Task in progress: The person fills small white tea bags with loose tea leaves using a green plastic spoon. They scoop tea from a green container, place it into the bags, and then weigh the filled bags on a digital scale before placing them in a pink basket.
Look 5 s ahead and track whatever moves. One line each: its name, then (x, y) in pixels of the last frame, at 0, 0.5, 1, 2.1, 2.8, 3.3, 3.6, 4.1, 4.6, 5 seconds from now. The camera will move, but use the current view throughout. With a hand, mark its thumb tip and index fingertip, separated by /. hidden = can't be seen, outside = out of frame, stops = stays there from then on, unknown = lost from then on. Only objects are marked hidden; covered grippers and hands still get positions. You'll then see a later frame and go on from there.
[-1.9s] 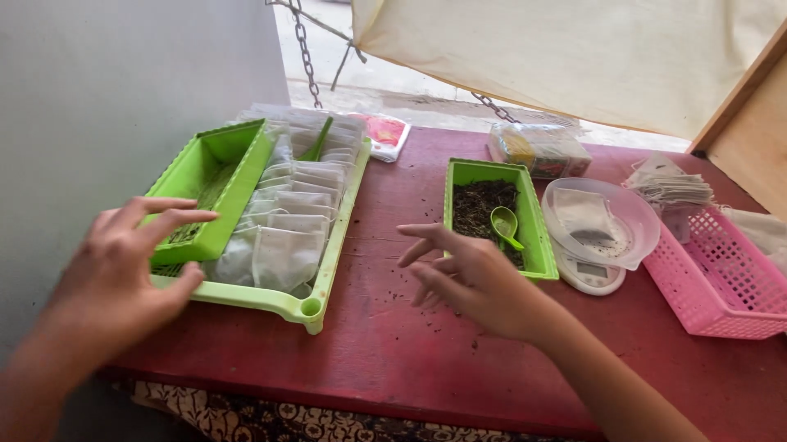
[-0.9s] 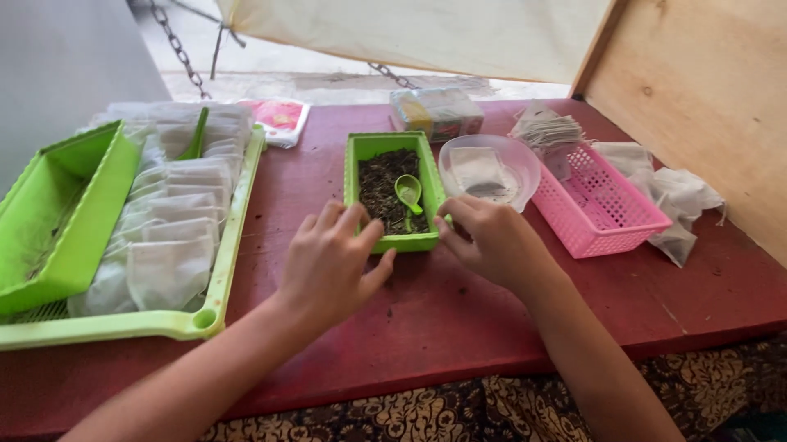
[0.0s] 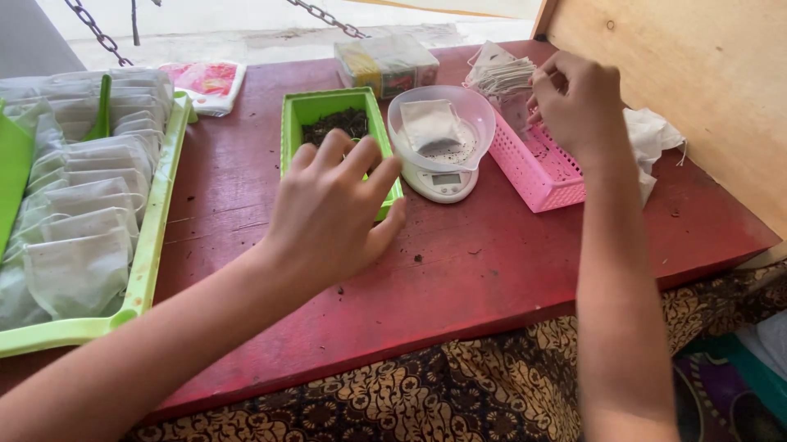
white tea bag filled with tea: (430, 128) (437, 124) (439, 124) (484, 68) (475, 73) (476, 74) (476, 78) (474, 73) (491, 64) (489, 71)
left hand: (404, 201)/(390, 172) (426, 118)/(426, 94) (433, 98)/(438, 95) (465, 99)/(460, 94) (464, 101)/(449, 95) (459, 99)/(446, 95) (459, 98)/(447, 96) (460, 92)/(446, 92) (454, 87)/(449, 83) (452, 91)/(454, 83)
right hand: (537, 77)/(530, 87) (441, 130)/(448, 120) (459, 112)/(486, 95) (471, 99)/(500, 94) (466, 98)/(485, 95) (467, 105)/(483, 99) (475, 104)/(483, 99) (470, 107)/(484, 101) (481, 103)/(492, 103) (481, 92)/(502, 102)

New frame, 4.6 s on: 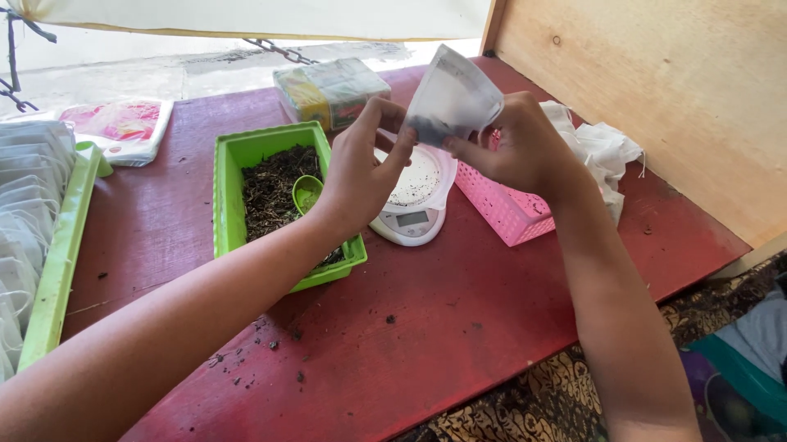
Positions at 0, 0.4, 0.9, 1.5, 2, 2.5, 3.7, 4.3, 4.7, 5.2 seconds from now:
white tea bag filled with tea: (451, 98) (448, 106) (437, 105) (431, 121) (423, 112) (424, 117) (413, 126) (415, 113) (428, 101) (431, 104)
left hand: (412, 127)/(407, 122) (411, 131)/(412, 122) (406, 130)/(407, 125) (415, 146)/(402, 137) (416, 150)/(398, 135) (423, 146)/(405, 135) (413, 134)/(412, 114) (410, 134)/(403, 117) (414, 143)/(397, 138) (415, 147)/(396, 146)
right hand: (445, 143)/(457, 142) (443, 129)/(468, 139) (443, 142)/(467, 150) (434, 149)/(459, 148) (436, 150)/(461, 153) (424, 127)/(447, 137) (429, 125)/(436, 132) (432, 130)/(447, 138) (444, 113)/(447, 107) (439, 124)/(434, 85)

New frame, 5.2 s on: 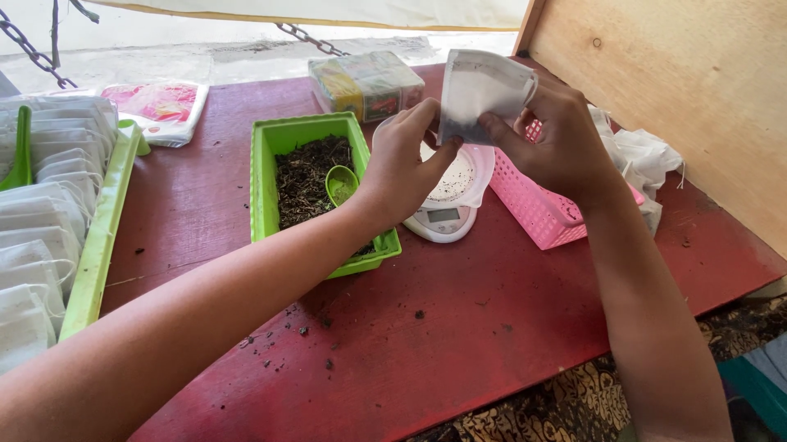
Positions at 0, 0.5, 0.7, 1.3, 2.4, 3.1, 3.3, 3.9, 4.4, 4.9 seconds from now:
white tea bag filled with tea: (482, 97) (480, 102) (492, 108) (585, 73) (586, 116) stops
empty white tea bag: hidden hidden hidden (521, 140) (521, 140) (521, 140) (527, 138) (546, 133) (502, 106) (429, 137)
left hand: (457, 141)/(439, 139) (458, 128)/(443, 131) (468, 130)/(447, 133) (551, 103)/(542, 89) (484, 84)/(495, 70) (475, 101)/(471, 106) (516, 122)/(506, 117) (545, 111)/(529, 86) (468, 97)/(468, 98) (401, 124)/(399, 94)
right hand: (485, 118)/(483, 78) (480, 139)/(485, 123) (487, 137)/(494, 127) (576, 75)/(586, 79) (618, 94)/(650, 74) (540, 121)/(527, 121) (523, 148)/(506, 146) (557, 105)/(569, 94) (518, 81)/(533, 76) (446, 138)/(463, 130)

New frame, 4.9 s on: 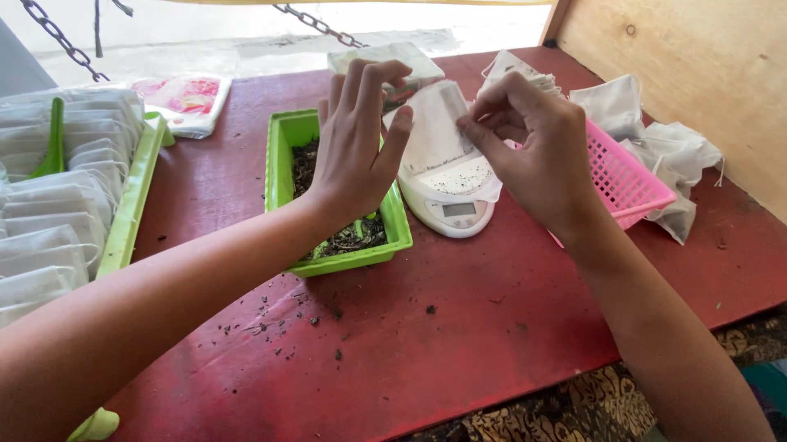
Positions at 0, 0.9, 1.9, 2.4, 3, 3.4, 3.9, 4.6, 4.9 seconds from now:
green container of loose tea: (334, 192) (318, 187) (313, 222) stops
empty white tea bag: (435, 125) (452, 126) (436, 130) (355, 127) (378, 133) (341, 163) (355, 176) (345, 185) (344, 184)
left hand: (407, 112)/(406, 81) (428, 132)/(422, 116) (370, 81)/(369, 88) (329, 131)/(339, 124) (315, 117)/(313, 88) (310, 126)/(333, 101) (353, 151)/(354, 143) (293, 117)/(296, 98) (343, 152)/(349, 116)
right hand: (455, 127)/(472, 117) (473, 115)/(476, 109) (453, 128)/(459, 115) (371, 126)/(385, 109) (403, 125)/(407, 116) (379, 157)/(372, 149) (386, 165)/(378, 154) (381, 185)/(370, 182) (366, 180)/(353, 171)

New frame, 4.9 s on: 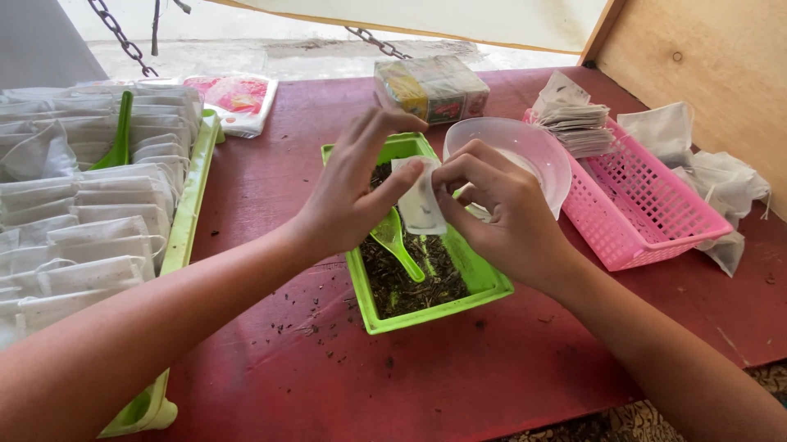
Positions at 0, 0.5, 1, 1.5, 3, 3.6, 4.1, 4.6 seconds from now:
green plastic spoon: (395, 241) (395, 241) (395, 241) (395, 241) (407, 157) (415, 191) (400, 191) (404, 163)
empty white tea bag: (419, 196) (425, 187) (417, 174) (381, 152) (353, 226) (357, 230) (362, 177) (358, 172)
left hand: (422, 166)/(429, 130) (418, 163)/(419, 157) (397, 145)/(400, 151) (350, 123)/(353, 144) (365, 230)/(356, 207) (370, 221)/(349, 206) (366, 162)/(355, 125) (385, 158)/(360, 132)
right hand: (436, 194)/(427, 185) (451, 173)/(449, 161) (469, 153)/(460, 147) (411, 254)/(382, 262) (449, 176)/(433, 172) (457, 182)/(439, 175) (439, 195)/(429, 180) (442, 177)/(431, 166)

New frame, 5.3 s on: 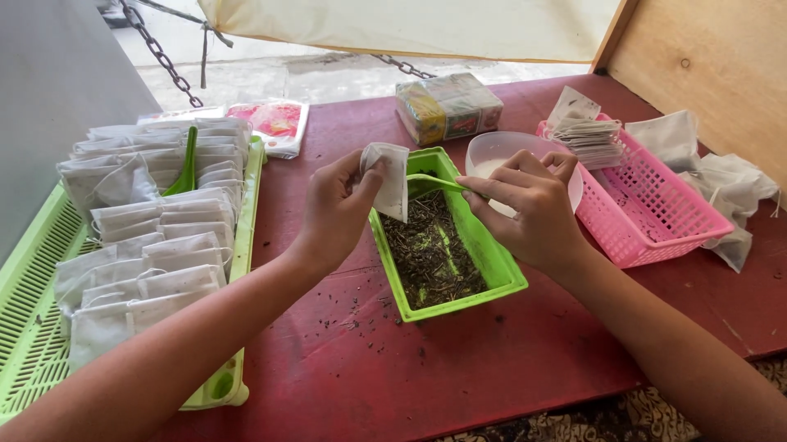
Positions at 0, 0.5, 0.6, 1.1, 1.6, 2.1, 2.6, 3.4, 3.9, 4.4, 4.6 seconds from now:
green plastic spoon: (428, 182) (448, 179) (445, 174) (434, 163) (426, 165) (439, 200) (430, 186) stops
empty white tea bag: (387, 179) (401, 189) (398, 192) (373, 220) (354, 196) (380, 202) (410, 213) (417, 233) (415, 218) (408, 212) (391, 205)
left hand: (378, 165)/(383, 183) (418, 179)/(400, 175) (411, 182)/(401, 175) (363, 197)/(369, 207) (371, 190)/(355, 189) (396, 201)/(396, 191) (397, 197)/(390, 214) (423, 224)/(433, 195) (421, 241)/(415, 165) (399, 236)/(409, 182) (391, 228)/(391, 174)
right hand: (467, 188)/(460, 184) (469, 184)/(458, 177) (468, 182)/(457, 175) (471, 177)/(462, 169) (444, 177)/(446, 170) (454, 202)/(459, 205) (456, 187)/(446, 183) (437, 226)/(429, 215) (435, 237)/(433, 206) (459, 183)/(464, 190) (438, 228)/(430, 223)

